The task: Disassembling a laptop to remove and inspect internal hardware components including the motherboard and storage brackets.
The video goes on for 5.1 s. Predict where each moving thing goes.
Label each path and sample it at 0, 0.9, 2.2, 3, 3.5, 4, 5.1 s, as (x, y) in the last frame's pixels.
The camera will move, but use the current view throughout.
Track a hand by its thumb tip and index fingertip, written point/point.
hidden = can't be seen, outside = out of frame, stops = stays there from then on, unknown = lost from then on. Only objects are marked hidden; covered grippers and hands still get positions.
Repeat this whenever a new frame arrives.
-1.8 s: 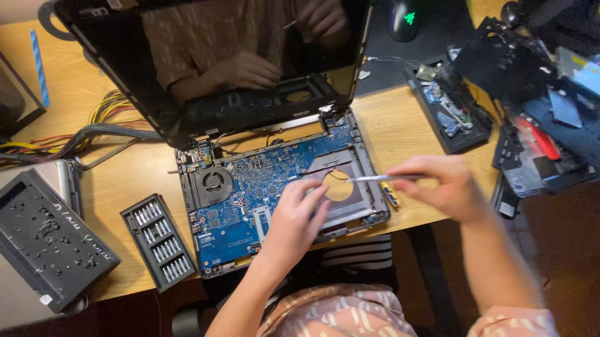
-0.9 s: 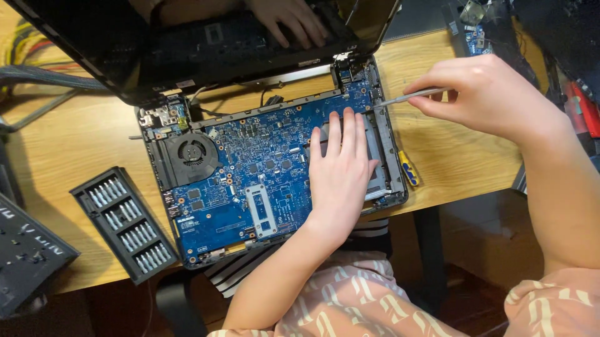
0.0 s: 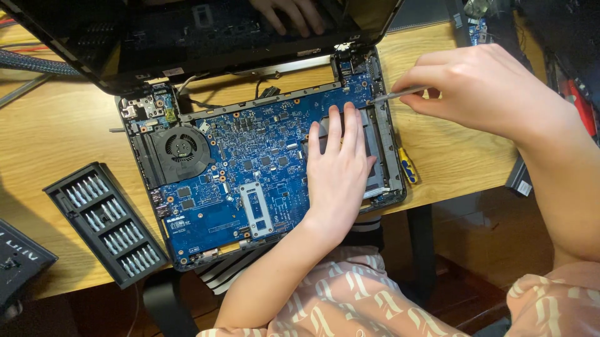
silver precision screwdriver: (409, 92) (407, 91) (403, 92) (405, 90) (403, 89) (401, 92) (388, 121)
left hand: (371, 160)/(353, 111) (372, 161)/(352, 116) (373, 162)/(352, 117) (373, 161)/(353, 116) (372, 160)/(353, 115) (372, 160)/(353, 115) (312, 183)/(292, 146)
right hand: (405, 102)/(402, 88) (390, 106)/(404, 87) (389, 107)/(404, 91) (387, 106)/(415, 89) (390, 106)/(408, 89) (389, 107)/(402, 90) (398, 126)/(382, 110)

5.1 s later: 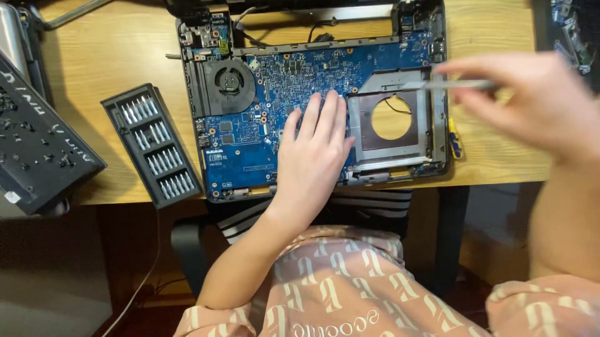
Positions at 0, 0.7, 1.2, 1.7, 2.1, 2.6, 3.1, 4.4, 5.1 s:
silver precision screwdriver: (445, 84) (385, 91) (380, 112) stops
left hand: (351, 142)/(339, 99) (343, 141)/(334, 95) (338, 144)/(334, 110) (341, 146)/(332, 105) (340, 147)/(332, 106) (340, 147)/(331, 109) (338, 147)/(335, 111) (339, 147)/(331, 111) (338, 148)/(330, 111)
right hand: (455, 91)/(441, 72) (395, 120)/(387, 105) (392, 135)/(384, 123) (392, 133)/(384, 120) (391, 132)/(382, 118) (390, 132)/(381, 119) (392, 132)/(383, 120) (390, 135)/(381, 122) (389, 137)/(380, 125)

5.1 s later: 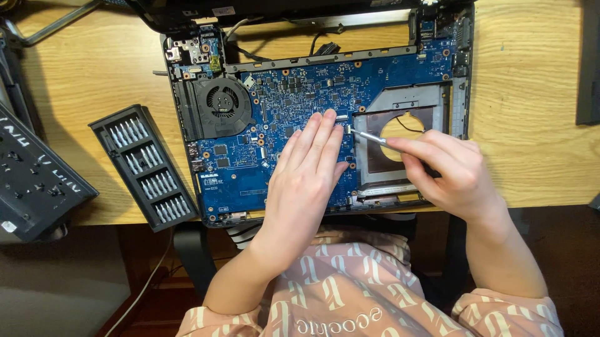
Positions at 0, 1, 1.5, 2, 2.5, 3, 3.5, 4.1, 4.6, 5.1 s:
silver precision screwdriver: (389, 144) (392, 143) (526, 124) (511, 115) (513, 143) (513, 143) (513, 143) (492, 162) (476, 177) (451, 182)
left hand: (345, 165)/(336, 125) (343, 165)/(341, 126) (347, 175)/(347, 127) (334, 193)/(361, 175) (343, 229)/(357, 182) (344, 220)/(358, 183) (353, 214)/(361, 187) (411, 161)/(426, 120) (411, 180)/(417, 168) (395, 188)/(392, 180)
right hand: (404, 152)/(394, 141) (408, 148)/(399, 138) (522, 134)/(524, 118) (503, 144)/(504, 126) (371, 202)/(369, 187) (382, 197)/(378, 181) (452, 158)/(454, 153) (489, 127)/(492, 114) (455, 177)/(464, 157) (445, 178)/(457, 171)

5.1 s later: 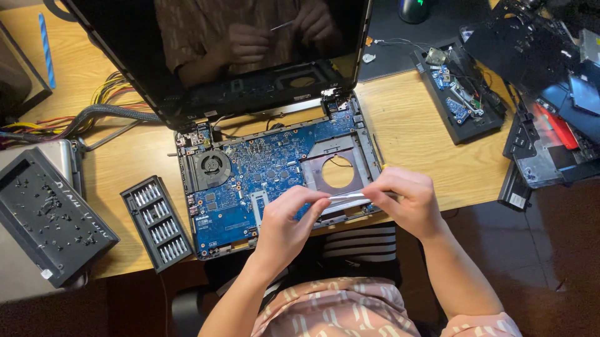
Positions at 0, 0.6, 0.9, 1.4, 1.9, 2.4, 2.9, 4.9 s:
silver precision screwdriver: (364, 195) (405, 130) (393, 131) (404, 131) stops
black laptop palmrest cover: (574, 110) (574, 110) (574, 110) (574, 110) (574, 110) (574, 110) (574, 110) (554, 100)
left hand: (326, 202)/(324, 197) (325, 214)/(316, 211) (308, 217)/(304, 213) (160, 238)/(144, 230) (132, 234)/(72, 240) (142, 244)/(91, 234) (296, 225)/(287, 200) (299, 236)/(278, 198)
right hand: (364, 196)/(368, 189) (405, 137)/(410, 131) (401, 138)/(408, 131) (430, 160)/(421, 162) (428, 147)/(422, 149) (416, 166)/(414, 166) (392, 186)/(390, 170) (576, 105)/(595, 98)

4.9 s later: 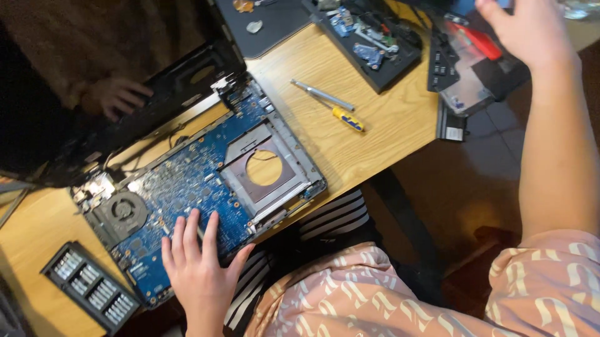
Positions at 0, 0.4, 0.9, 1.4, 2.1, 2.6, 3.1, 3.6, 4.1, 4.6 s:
black laptop palmrest cover: (464, 11) (464, 8) outside outside (466, 12) (457, 13) (447, 14) (435, 16) (492, 26) (285, 147)
left hand: (249, 244)/(211, 215) (249, 246)/(211, 216) (253, 245)/(214, 215) (255, 242)/(215, 212) (252, 245)/(215, 215) (253, 246)/(217, 215) (254, 246)/(217, 215) (254, 245)/(217, 216) (252, 242)/(213, 212) (193, 250)/(189, 224)
right hand: (487, 10)/outside (473, 22)/(491, 2) (473, 12)/(472, 6) (459, 9)/outside (458, 31)/(474, 1) unknown

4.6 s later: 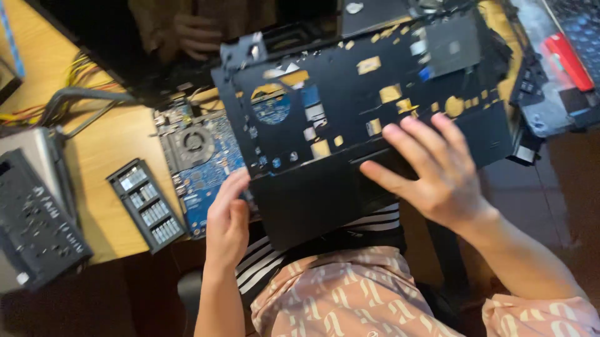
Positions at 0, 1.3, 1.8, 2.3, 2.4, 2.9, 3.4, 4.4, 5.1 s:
black laptop palmrest cover: (366, 126) hidden hidden hidden (407, 161) (327, 169) (293, 158) (283, 166) (286, 167)
left hand: (250, 200)/(250, 177) (253, 213)/(253, 185) (268, 223)/(275, 202) (268, 228)/(273, 214) (268, 231)/(269, 222) (226, 225)/(226, 207) (191, 219)/(193, 198) (203, 217)/(182, 197) (193, 217)/(180, 195)

